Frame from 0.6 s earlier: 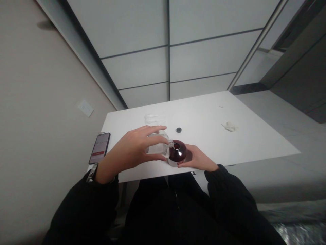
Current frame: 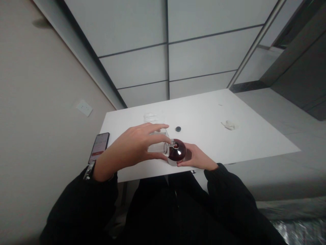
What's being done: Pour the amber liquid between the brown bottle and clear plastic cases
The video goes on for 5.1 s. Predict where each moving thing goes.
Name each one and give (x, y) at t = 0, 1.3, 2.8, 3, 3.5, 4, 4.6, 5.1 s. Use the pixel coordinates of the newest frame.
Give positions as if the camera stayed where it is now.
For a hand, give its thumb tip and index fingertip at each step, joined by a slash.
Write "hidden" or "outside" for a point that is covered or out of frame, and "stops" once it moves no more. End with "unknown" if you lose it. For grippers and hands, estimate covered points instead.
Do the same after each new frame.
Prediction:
left hand: (165, 157)/(168, 144) (165, 157)/(168, 143) (165, 156)/(170, 144) (165, 156)/(171, 144) (166, 156)/(170, 144) (165, 155)/(171, 133) (167, 155)/(173, 131) (168, 154)/(173, 130)

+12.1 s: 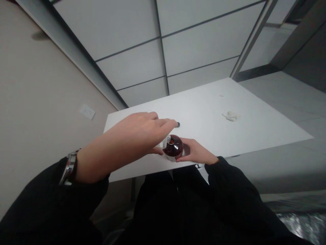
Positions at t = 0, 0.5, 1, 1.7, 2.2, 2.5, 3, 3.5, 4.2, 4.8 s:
brown bottle with white label: (173, 148) (174, 147) (174, 148) (175, 151) (177, 155) (175, 152) (173, 148) (174, 149) (178, 149) (179, 150)
clear square container: (162, 143) (165, 145) (166, 147) hidden hidden hidden (163, 142) (149, 129) (158, 134) (158, 135)
left hand: (157, 147)/(167, 132) (158, 145)/(166, 136) (160, 141)/(167, 139) (169, 142)/(177, 139) (177, 143)/(182, 142) (179, 147)/(183, 144) (163, 150)/(169, 134) (152, 136)/(150, 115) (160, 144)/(154, 128) (155, 147)/(151, 126)
right hand: (174, 163)/(167, 138) (174, 163)/(167, 139) (174, 163)/(167, 141) (174, 163)/(169, 143) (174, 162)/(170, 145) (174, 162)/(169, 142) (173, 163)/(167, 140) (172, 164)/(169, 143) (173, 163)/(172, 143) (174, 161)/(173, 144)

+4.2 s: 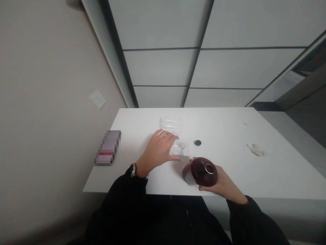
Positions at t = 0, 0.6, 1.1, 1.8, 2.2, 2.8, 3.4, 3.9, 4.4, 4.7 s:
brown bottle with white label: (201, 172) (202, 174) (202, 173) (202, 173) (201, 173) (203, 174) (205, 177) (204, 175) stops
clear square container: (163, 154) (163, 154) (165, 148) (163, 173) (169, 175) (169, 174) (175, 174) stops
left hand: (181, 161)/(178, 141) (174, 163)/(174, 137) (176, 164)/(174, 131) (166, 186)/(160, 163) (173, 189)/(165, 164) (173, 187)/(165, 163) (179, 189)/(169, 162) stops
right hand: (195, 189)/(193, 162) (195, 187)/(193, 163) (195, 187)/(191, 160) (188, 185)/(200, 161) (187, 183)/(194, 166) (192, 186)/(205, 167) (204, 187)/(207, 165) (205, 182)/(204, 162) (207, 179)/(203, 161) (208, 179)/(203, 161)

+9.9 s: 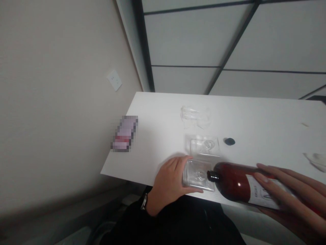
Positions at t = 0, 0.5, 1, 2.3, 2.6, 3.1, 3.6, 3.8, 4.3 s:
brown bottle with white label: hidden (251, 185) (254, 185) (257, 185) stops
left hand: (205, 197)/(193, 159) (204, 196)/(193, 159) (202, 192)/(193, 158) stops

